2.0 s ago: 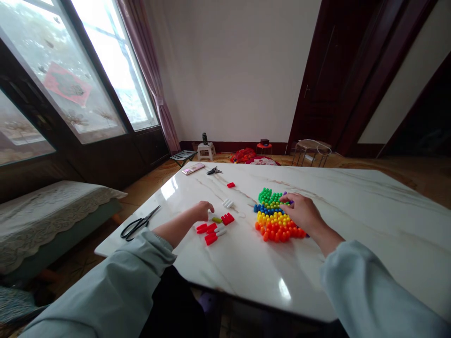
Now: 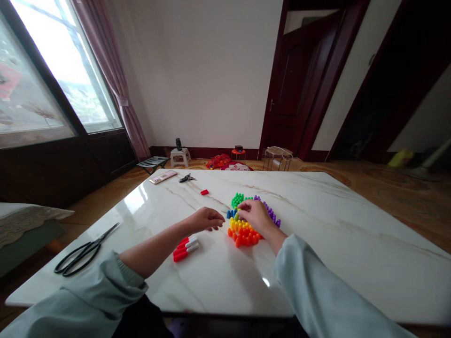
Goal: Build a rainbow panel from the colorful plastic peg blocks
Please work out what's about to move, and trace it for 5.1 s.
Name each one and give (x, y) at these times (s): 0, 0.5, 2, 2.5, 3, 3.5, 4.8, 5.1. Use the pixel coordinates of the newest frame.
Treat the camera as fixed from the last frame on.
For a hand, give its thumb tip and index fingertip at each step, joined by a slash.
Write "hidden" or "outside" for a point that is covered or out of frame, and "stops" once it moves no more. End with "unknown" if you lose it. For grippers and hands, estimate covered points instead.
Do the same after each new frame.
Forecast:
lime green peg block: (237, 214) (253, 203) (256, 210) stops
white peg block: (192, 245) (192, 245) (192, 245) (190, 246) (202, 229) (219, 218) (271, 200) (269, 200)
red peg block: (180, 244) (180, 244) (180, 244) (180, 244) (198, 238) (249, 261) (217, 255) (215, 255)
left hand: (224, 225)/(224, 224) (221, 228)/(223, 225) (190, 215)/(196, 213) (190, 249)/(198, 231) (206, 231)/(207, 225) (219, 211)/(223, 218) (220, 257)/(223, 241) (230, 251)/(232, 242)
right hand: (239, 214)/(236, 212) (260, 198)/(259, 197) (258, 197)/(256, 196) (229, 227)/(226, 227) (218, 241)/(214, 235) (221, 221)/(220, 218) (275, 200)/(275, 200) (273, 200)/(273, 200)

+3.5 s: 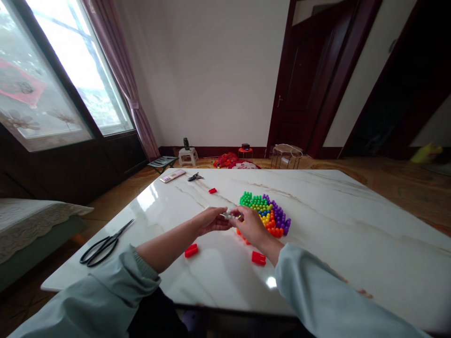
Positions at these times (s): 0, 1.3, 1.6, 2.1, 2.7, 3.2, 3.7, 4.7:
white peg block: (228, 216) (281, 198) (279, 199) (275, 199) (248, 237) (238, 244) hidden hidden
red peg block: (259, 258) (226, 252) (224, 251) (221, 250) (218, 248) (218, 248) (236, 279) (217, 240)
left hand: (228, 209)/(232, 216) (229, 254)/(232, 238) (240, 249)/(241, 240) (242, 248)/(244, 237) (226, 238)/(229, 232) (214, 255)/(221, 241) (220, 236)/(226, 237) (201, 220)/(207, 208)
right hand: (230, 219)/(229, 215) (285, 198)/(285, 198) (283, 198)/(283, 198) (281, 200)/(280, 199) (256, 234)/(252, 236) (244, 241)/(241, 243) (237, 238)/(235, 233) (219, 260)/(214, 253)

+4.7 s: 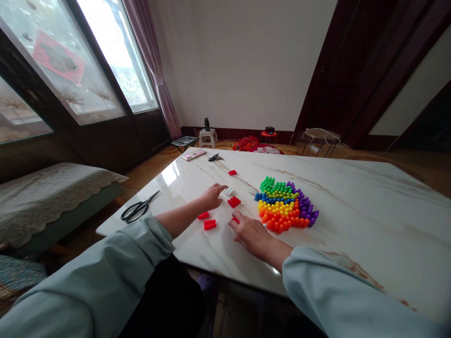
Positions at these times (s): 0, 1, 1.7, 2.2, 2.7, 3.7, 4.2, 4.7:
white peg block: (230, 192) (264, 204) (279, 232) (273, 231) stops
small white peg block: (219, 198) (219, 198) (219, 198) (219, 198) (219, 198) (259, 211) (294, 229) (286, 233)
red peg block: (235, 220) hidden (236, 208) stops
left hand: (221, 199)/(227, 188) (263, 212)/(267, 201) (261, 232)/(266, 223) (260, 230)/(263, 226) (256, 214)/(255, 210) (273, 217)/(264, 218) (253, 226)/(256, 221) (251, 240)/(258, 236)
right hand: (236, 238)/(232, 231) (270, 206)/(269, 196) (288, 231)/(284, 231) (278, 227)/(275, 231) (281, 226)/(278, 228) (261, 216)/(259, 214) (300, 229)/(294, 228) (294, 233)/(289, 232)

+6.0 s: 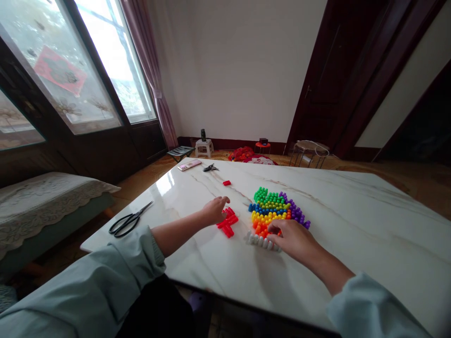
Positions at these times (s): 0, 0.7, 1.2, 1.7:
left hand: (223, 214)/(228, 204) (225, 193)/(226, 191) (231, 191)/(233, 183) (226, 203)/(229, 204)
right hand: (272, 235)/(270, 236) (263, 240)/(261, 239) (260, 242)/(258, 238) (261, 237)/(260, 237)

